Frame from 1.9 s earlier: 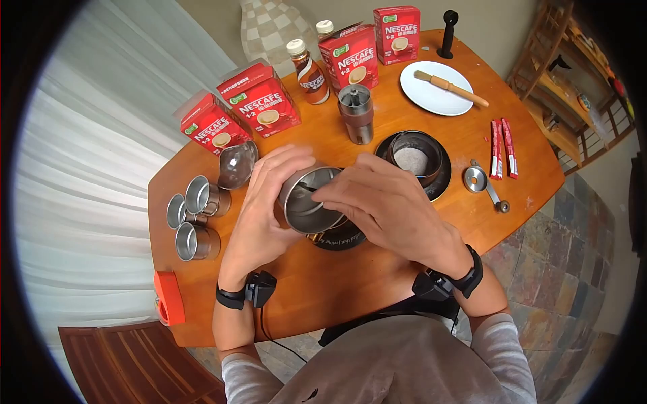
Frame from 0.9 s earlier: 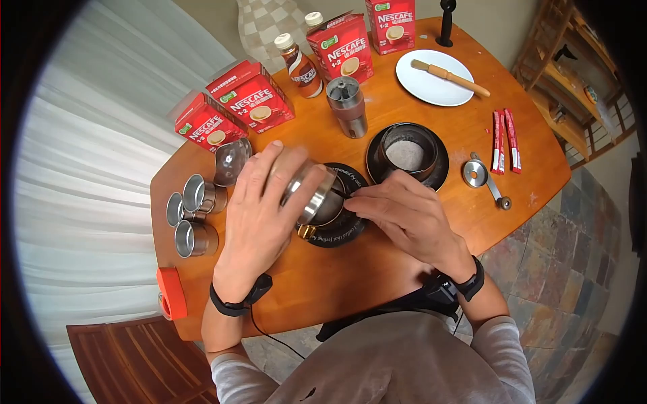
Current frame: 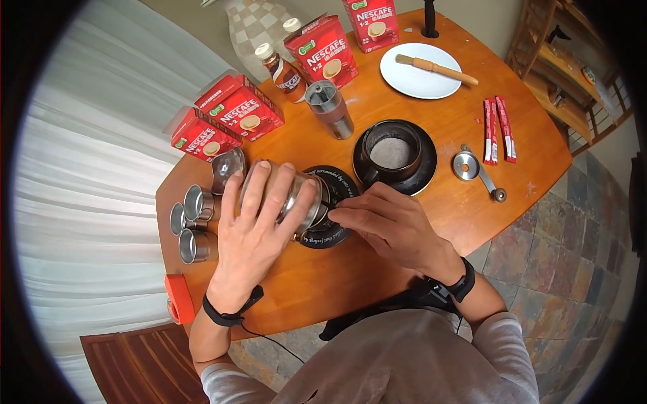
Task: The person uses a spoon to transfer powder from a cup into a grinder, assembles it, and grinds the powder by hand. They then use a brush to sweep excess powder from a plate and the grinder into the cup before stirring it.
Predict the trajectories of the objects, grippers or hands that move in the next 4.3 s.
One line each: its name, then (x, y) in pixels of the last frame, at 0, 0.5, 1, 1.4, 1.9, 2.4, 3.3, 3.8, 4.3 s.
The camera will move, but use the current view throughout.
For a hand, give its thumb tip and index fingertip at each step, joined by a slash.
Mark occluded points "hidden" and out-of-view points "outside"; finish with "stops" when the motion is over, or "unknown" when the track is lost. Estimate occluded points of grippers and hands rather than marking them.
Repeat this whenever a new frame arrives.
large stainless steel cup: (290, 198) (279, 196) (276, 199) (253, 202) (224, 225) (218, 231) stops
small dark-handled spoon: (330, 206) (318, 206) (318, 202) (300, 202) (317, 203) (323, 203) (312, 191) (311, 202) (303, 202)
left hand: (283, 207)/(306, 184) (273, 208)/(294, 183) (265, 210)/(288, 184) (268, 221)/(229, 176) (249, 236)/(216, 213) (239, 242)/(211, 229) (306, 234)/(292, 234) (301, 239)/(299, 239) (299, 241)/(297, 239)
right hand: (349, 224)/(332, 210) (340, 224)/(322, 211) (341, 222)/(324, 212) (327, 228)/(313, 217) (320, 211)/(311, 204) (363, 218)/(359, 203) (303, 193)/(303, 185) (315, 206)/(317, 202) (309, 203)/(306, 198)

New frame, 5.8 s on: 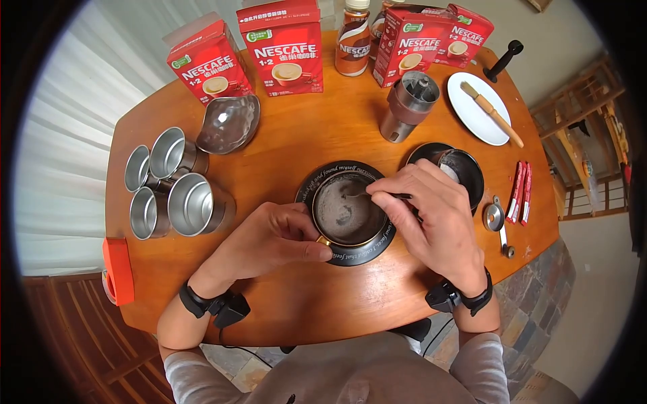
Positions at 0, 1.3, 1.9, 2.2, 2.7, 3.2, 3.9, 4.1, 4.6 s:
small dark-handled spoon: (376, 194) (360, 208) (376, 187) (369, 203) (359, 208) (370, 201) (361, 202) (356, 207) (362, 224)
right hand: (380, 201)/(380, 193) (367, 221)/(364, 212) (383, 198)/(382, 184) (379, 219)/(375, 206) (372, 227)/(368, 215) (380, 216)/(380, 207) (378, 219)/(370, 206) (380, 225)/(367, 209) (369, 233)/(375, 229)

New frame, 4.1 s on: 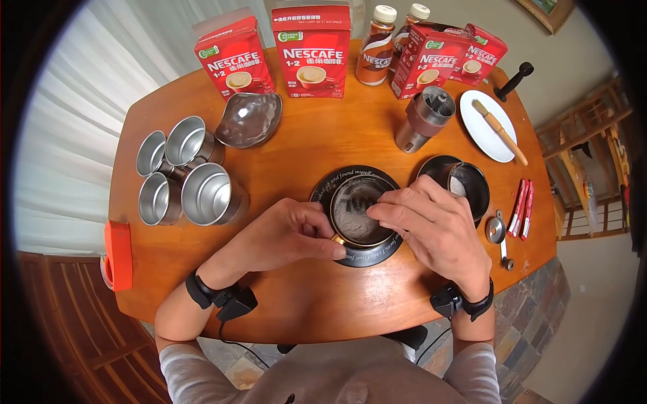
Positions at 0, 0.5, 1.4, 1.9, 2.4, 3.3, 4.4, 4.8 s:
small dark-handled spoon: (372, 209) (376, 225) (374, 215) (383, 202) (382, 209) (387, 218) (385, 205) (381, 208)
right hand: (393, 228)/(384, 211) (385, 234)/(392, 229) (376, 220)/(376, 215) (388, 207)/(389, 205) (383, 212)/(387, 209) (391, 220)/(393, 214) (390, 208)/(394, 206) (386, 211)/(390, 207)

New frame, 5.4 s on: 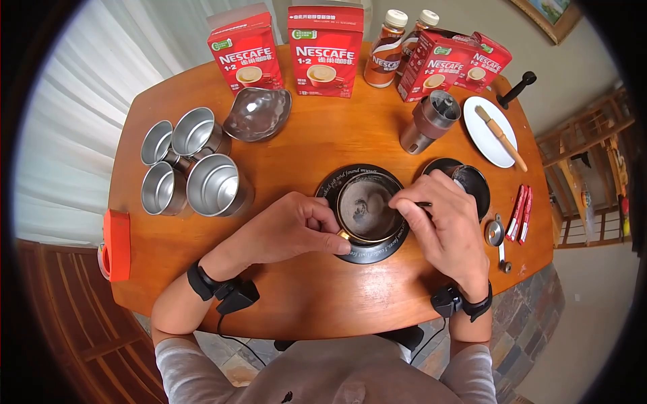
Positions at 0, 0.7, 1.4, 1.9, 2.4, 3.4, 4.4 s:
small dark-handled spoon: (395, 204) (385, 195) (381, 198) (380, 221) (391, 196) (401, 199) (390, 220)
right hand: (398, 207)/(404, 206) (402, 219)/(395, 208) (390, 213)/(390, 202) (385, 229)/(385, 222) (395, 203)/(394, 195) (404, 203)/(404, 197) (396, 226)/(396, 219)

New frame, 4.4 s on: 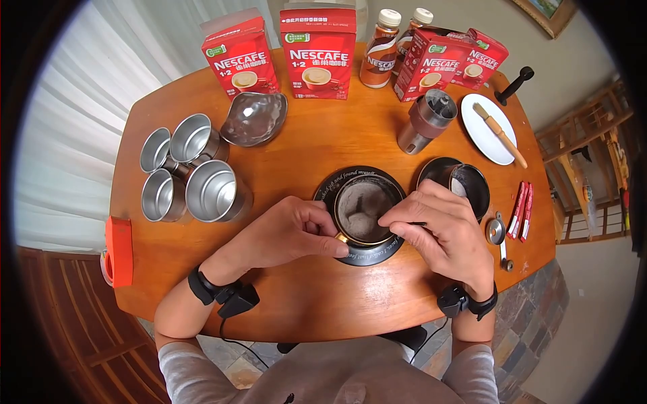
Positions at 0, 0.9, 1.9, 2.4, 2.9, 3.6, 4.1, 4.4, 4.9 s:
small dark-handled spoon: (387, 222) (398, 210) (384, 214) (395, 211) (395, 212) (394, 213) (394, 213) (396, 212) (387, 203)
right hand: (394, 228)/(393, 221) (400, 214)/(402, 210) (388, 217)/(390, 214) (398, 210)/(402, 208) unknown

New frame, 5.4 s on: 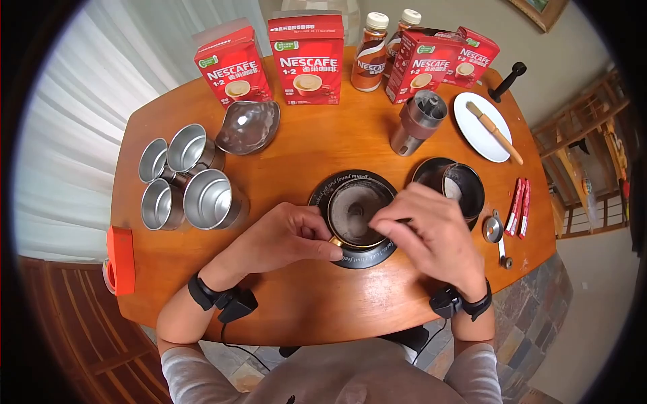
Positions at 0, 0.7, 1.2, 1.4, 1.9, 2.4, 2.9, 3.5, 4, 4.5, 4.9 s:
small dark-handled spoon: (378, 217) (376, 212) (385, 203) (380, 208) (380, 214) (379, 214) (379, 214) (375, 218) (389, 207) (376, 211) (391, 215)

